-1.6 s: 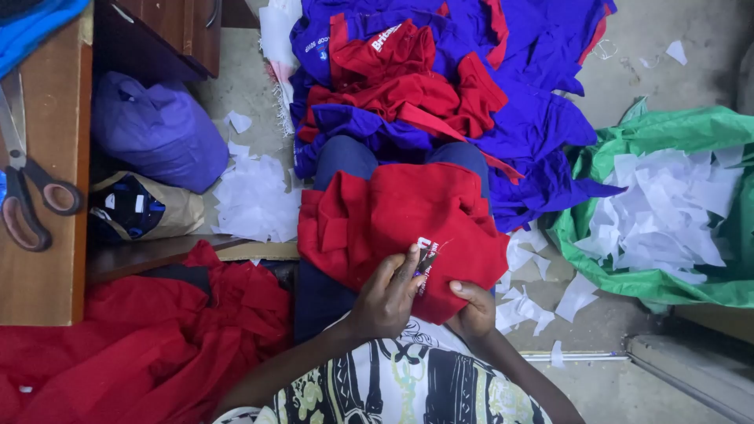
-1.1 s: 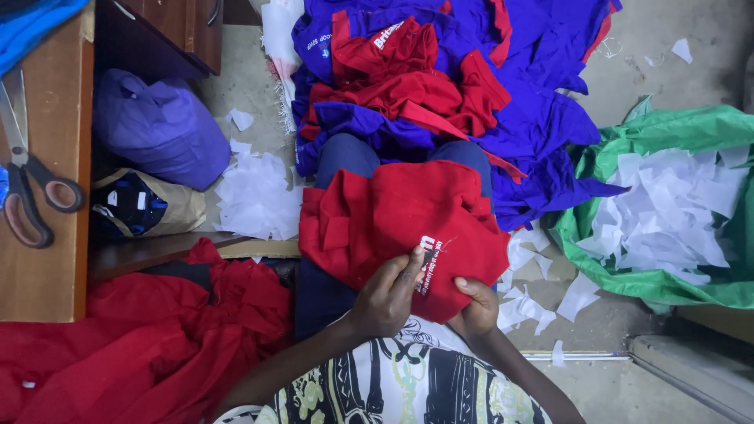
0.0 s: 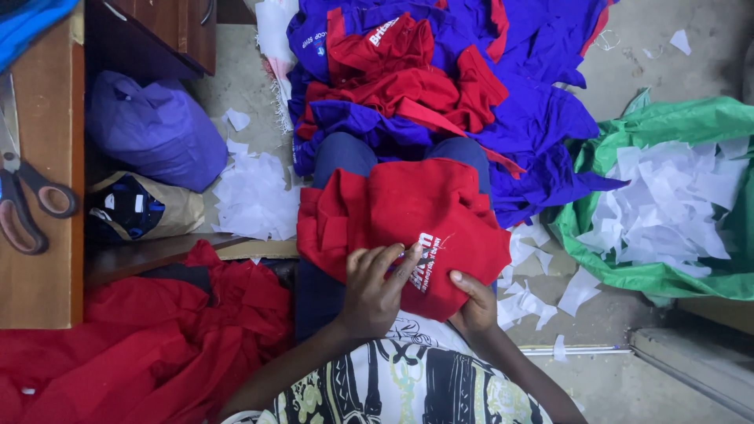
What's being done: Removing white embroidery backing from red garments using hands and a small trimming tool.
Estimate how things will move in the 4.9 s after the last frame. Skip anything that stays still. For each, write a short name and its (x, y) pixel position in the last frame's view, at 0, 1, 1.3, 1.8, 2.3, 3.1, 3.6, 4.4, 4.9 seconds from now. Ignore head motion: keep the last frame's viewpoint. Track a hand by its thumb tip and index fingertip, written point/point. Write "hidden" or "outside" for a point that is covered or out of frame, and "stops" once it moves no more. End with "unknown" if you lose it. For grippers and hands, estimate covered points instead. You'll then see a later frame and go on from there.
small purple thread snips: (399, 261) (397, 256) (399, 256) (401, 255) (413, 265) (416, 266) (415, 268) (420, 329) (409, 268)
left hand: (407, 267)/(420, 245) (407, 263)/(424, 241) (406, 263)/(422, 245) (403, 259)/(422, 245) (418, 268)/(426, 248) (420, 271)/(420, 249) (419, 272)/(426, 254) (438, 324)/(457, 311) (422, 275)/(418, 231)
right hand: (454, 283)/(458, 251) (451, 287)/(451, 250) (453, 291)/(450, 255) (449, 292)/(447, 255) (447, 284)/(453, 258) (439, 283)/(453, 256) (436, 284)/(450, 260) (465, 275)/(452, 267) (460, 283)/(461, 255)

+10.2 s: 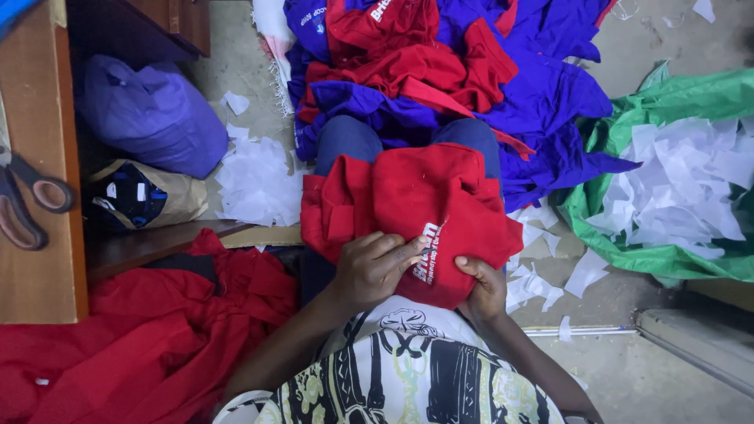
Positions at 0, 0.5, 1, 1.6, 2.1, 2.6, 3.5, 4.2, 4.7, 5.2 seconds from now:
small purple thread snips: (408, 256) (400, 258) (401, 258) (400, 249) (359, 263) (404, 268) stops
left hand: (417, 255)/(427, 240) (408, 264)/(414, 240) (409, 263)/(417, 240) (422, 259)/(422, 223) (373, 244)/(381, 214) (414, 273)/(419, 251) (416, 281)/(423, 253) (414, 277)/(423, 255) stops
right hand: (463, 269)/(467, 242) (474, 258)/(470, 238) (474, 260)/(471, 241) (431, 278)/(435, 246) (445, 262)/(453, 237) (449, 257)/(453, 232) (440, 260)/(450, 243) (440, 260)/(451, 242) (438, 261)/(447, 243) (439, 267)/(447, 249)

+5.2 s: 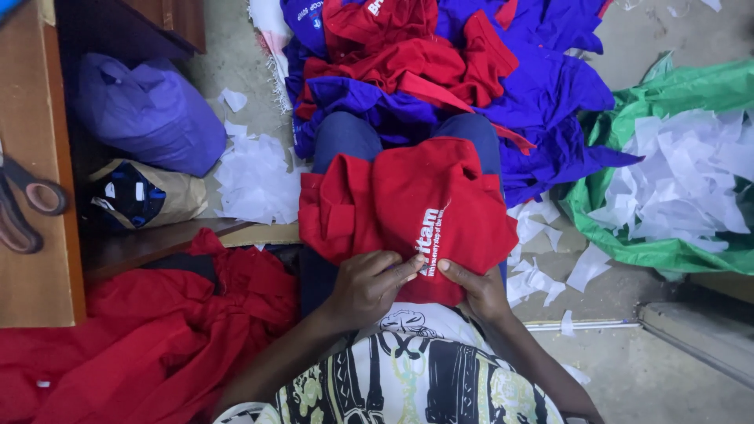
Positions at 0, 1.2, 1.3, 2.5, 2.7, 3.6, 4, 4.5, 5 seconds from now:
red garment with white Britam logo: (408, 210) (424, 204) (417, 195) hidden hidden hidden hidden hidden hidden
red garment with white Britam logo: (415, 59) (432, 93) (425, 82) (402, 141) (409, 153) (409, 206) (413, 193) (410, 204) (433, 200)
small purple thread snips: (408, 272) (356, 65) (354, 58) (357, 170) (405, 213) (428, 150) (398, 205) (371, 205) (343, 257)
left hand: (410, 273)/(423, 258) (379, 61)/(391, 60) (373, 52)/(383, 47) (378, 186)/(392, 184) (418, 231)/(430, 222) (478, 151)/(462, 101) (418, 210)/(396, 144) (414, 211)/(401, 144) (397, 243)/(375, 249)
right hand: (439, 266)/(447, 247) (474, 232)/(470, 213) (492, 212)/(490, 210) (468, 169)/(457, 156) (481, 98)/(474, 103) (468, 235)/(457, 174) (479, 210)/(468, 167) (469, 225)/(454, 193) (496, 210)/(483, 183)

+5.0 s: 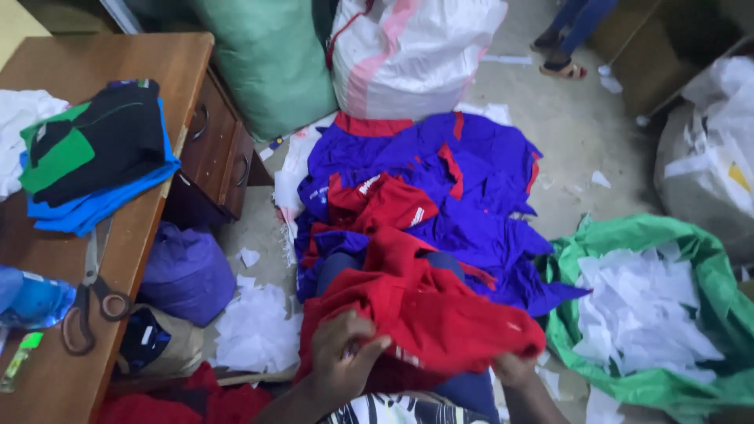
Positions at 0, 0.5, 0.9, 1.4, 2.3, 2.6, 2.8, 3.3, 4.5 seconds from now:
red garment with white Britam logo: (415, 320) (405, 324) (401, 324) (393, 326) (398, 331) (396, 327) stops
small purple thread snips: (351, 350) (411, 320) (380, 320) (379, 321) (430, 336) (426, 358) (431, 356) stops
left hand: (388, 339)/(373, 341) (420, 323)/(418, 316) (399, 319)/(389, 322) (404, 324)/(386, 327) (433, 350)/(435, 311) (438, 367)/(440, 331) (437, 368)/(437, 338) (435, 368)/(434, 336) (429, 361)/(431, 336)
right hand: (471, 337)/(458, 317) (460, 335)/(445, 304) (463, 304)/(451, 293) (477, 294)/(495, 257) (443, 318)/(436, 317) (446, 324)/(442, 329) (445, 326)/(441, 329) (445, 327)/(443, 335) (441, 327)/(440, 338)

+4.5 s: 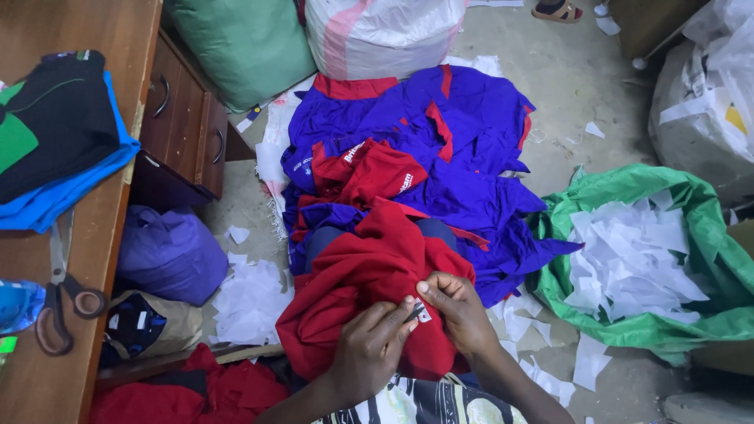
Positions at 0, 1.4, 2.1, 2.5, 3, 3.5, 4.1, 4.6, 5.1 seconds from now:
small purple thread snips: (410, 316) (407, 311) (408, 310) (408, 310) (408, 313) (407, 313) (405, 313) (366, 285) (342, 271)
left hand: (410, 324)/(412, 300) (406, 322)/(405, 300) (407, 322)/(404, 299) (406, 323)/(403, 300) (408, 326)/(405, 302) (406, 325)/(405, 300) (405, 326)/(401, 298) (397, 303)/(388, 269) (365, 271)/(361, 271)
right hand: (423, 289)/(422, 299) (421, 286)/(422, 306) (422, 283)/(425, 304) (424, 286)/(421, 298) (423, 287)/(418, 297) (423, 288)/(419, 301) (423, 288)/(417, 299) (416, 270)/(418, 282) (462, 284)/(454, 293)

